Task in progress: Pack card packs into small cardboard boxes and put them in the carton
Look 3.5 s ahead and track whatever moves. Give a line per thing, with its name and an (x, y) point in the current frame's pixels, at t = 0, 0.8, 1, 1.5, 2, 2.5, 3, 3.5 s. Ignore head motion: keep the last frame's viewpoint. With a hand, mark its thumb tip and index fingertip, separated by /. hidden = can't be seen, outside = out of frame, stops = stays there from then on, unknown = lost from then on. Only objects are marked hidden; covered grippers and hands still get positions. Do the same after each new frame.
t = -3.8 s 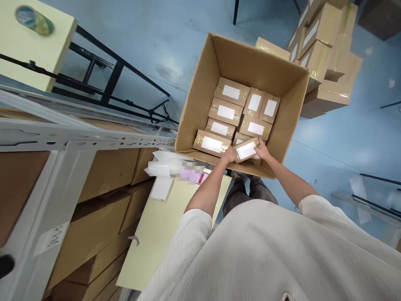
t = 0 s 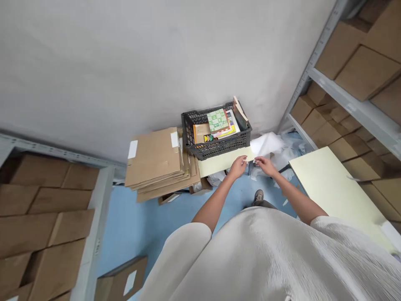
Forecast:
green and white checkered book: (217, 120) (217, 120) (217, 121) (218, 125) (215, 125) (234, 114) (295, 150) (317, 171)
left hand: (245, 162)/(248, 157) (219, 139)/(222, 134) (214, 134)/(216, 129) (208, 131)/(209, 129) (203, 128)/(200, 126) (221, 120)/(218, 118) (286, 154)/(284, 150) (308, 172)/(311, 168)
right hand: (256, 161)/(254, 160) (227, 134)/(224, 134) (223, 130)/(221, 127) (221, 129)/(221, 125) (216, 127)/(219, 124) (237, 117)/(241, 113) (305, 158)/(306, 156) (326, 184)/(324, 181)

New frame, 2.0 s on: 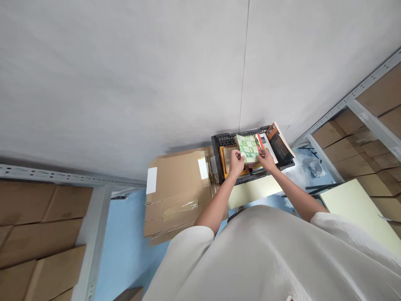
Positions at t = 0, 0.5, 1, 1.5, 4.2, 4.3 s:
green and white checkered book: (248, 149) (279, 143) (338, 187) (354, 208) (347, 204) (352, 206)
left hand: (243, 156)/(240, 154) (278, 157)/(274, 155) (337, 196)/(336, 191) (349, 211)/(353, 208) (345, 205)/(345, 202) (352, 208)/(350, 206)
right hand: (257, 155)/(258, 151) (295, 155)/(295, 149) (360, 204)/(357, 199) (370, 226)/(366, 222) (354, 211)/(355, 213) (359, 211)/(360, 214)

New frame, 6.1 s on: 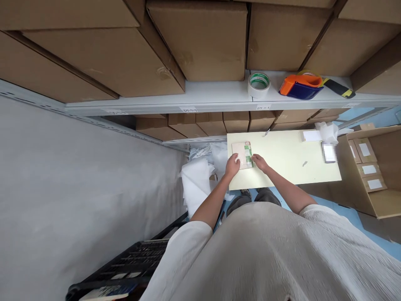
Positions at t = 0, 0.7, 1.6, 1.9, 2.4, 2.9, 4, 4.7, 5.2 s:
green and white checkered book: (242, 155) (243, 154) (241, 154) (240, 154) (237, 146) stops
black and yellow utility knife: (338, 88) (338, 88) (338, 88) (338, 88) (338, 88) (338, 88) (338, 88) (343, 111) (319, 159)
left hand: (237, 160)/(237, 153) (247, 168)/(240, 157) (240, 165)/(235, 157) (241, 177)/(241, 165) (242, 170)/(239, 157) (243, 165)/(240, 155) (296, 157)/(294, 150) (292, 161)/(292, 155) (291, 165)/(291, 160)
right hand: (252, 156)/(251, 155) (249, 151)/(248, 157) (249, 163)/(249, 156) (249, 174)/(246, 164) (247, 168)/(244, 155) (252, 167)/(251, 155) (332, 113)/(328, 103) (340, 122)/(338, 118) (317, 164)/(316, 161)

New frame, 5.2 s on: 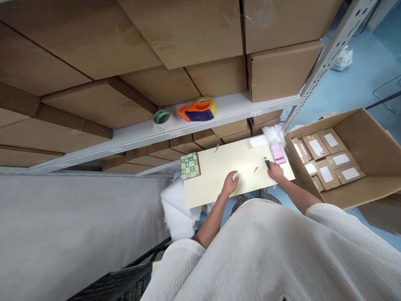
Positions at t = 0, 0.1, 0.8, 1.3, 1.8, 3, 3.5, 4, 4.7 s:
orange and blue tape dispenser: (197, 110) (197, 110) (197, 110) (196, 112) (243, 156) (259, 164) stops
left hand: (236, 177)/(238, 172) (236, 178)/(237, 172) (225, 177)/(226, 172) (215, 183)/(216, 178) (224, 182)/(227, 178) (222, 189)/(222, 183) (190, 217)/(188, 212) (165, 241)/(163, 234) (166, 219)/(164, 216)
right hand: (269, 169)/(270, 166) (270, 170)/(270, 166) (210, 126)/(206, 112) (202, 122)/(203, 114) (243, 164)/(247, 162) (245, 166)/(246, 165) (195, 193)/(196, 192) (166, 217)/(167, 217) (168, 204)/(169, 204)

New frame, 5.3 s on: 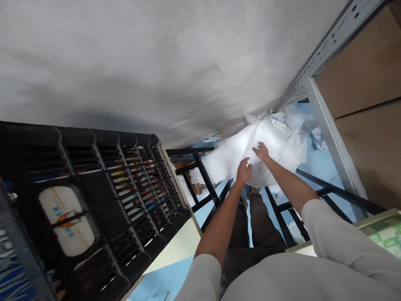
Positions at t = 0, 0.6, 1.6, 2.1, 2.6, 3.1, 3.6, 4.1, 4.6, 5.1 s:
white foam wrapping sheet: (251, 152) (259, 149) outside outside outside outside outside (332, 289) (336, 294) (339, 295)
left hand: (250, 164)/(250, 158) (256, 166)/(255, 155) outside outside (323, 292)/(325, 289) (311, 277)/(313, 270) (305, 266)/(309, 259) (313, 275)/(321, 262) (306, 265)/(320, 258) (305, 262)/(323, 258)
right hand: (253, 148)/(257, 144) (254, 146)/(257, 148) outside outside outside outside outside outside/(335, 296) (346, 290)/(346, 275) (347, 229)/(352, 234)

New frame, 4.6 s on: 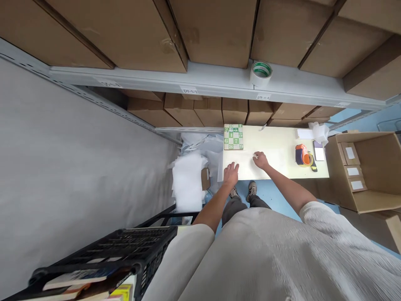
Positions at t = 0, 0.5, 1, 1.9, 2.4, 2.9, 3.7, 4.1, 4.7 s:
green and white checkered book: (233, 137) (232, 137) (241, 141) (259, 150) (262, 161) (264, 160) (261, 159) (263, 160) (262, 157)
white foam wrapping sheet: (247, 166) (247, 165) (247, 165) (247, 165) (247, 165) (272, 164) (275, 164) (269, 163) (263, 156)
left hand: (235, 174)/(238, 165) (235, 174)/(238, 163) (235, 173)/(238, 164) (233, 173)/(237, 163) (233, 173)/(236, 163) (263, 175)/(264, 162) (266, 175)/(267, 164) (257, 167)/(258, 157) (255, 168)/(260, 161)
right hand: (255, 159)/(255, 155) (233, 145)/(242, 142) unknown

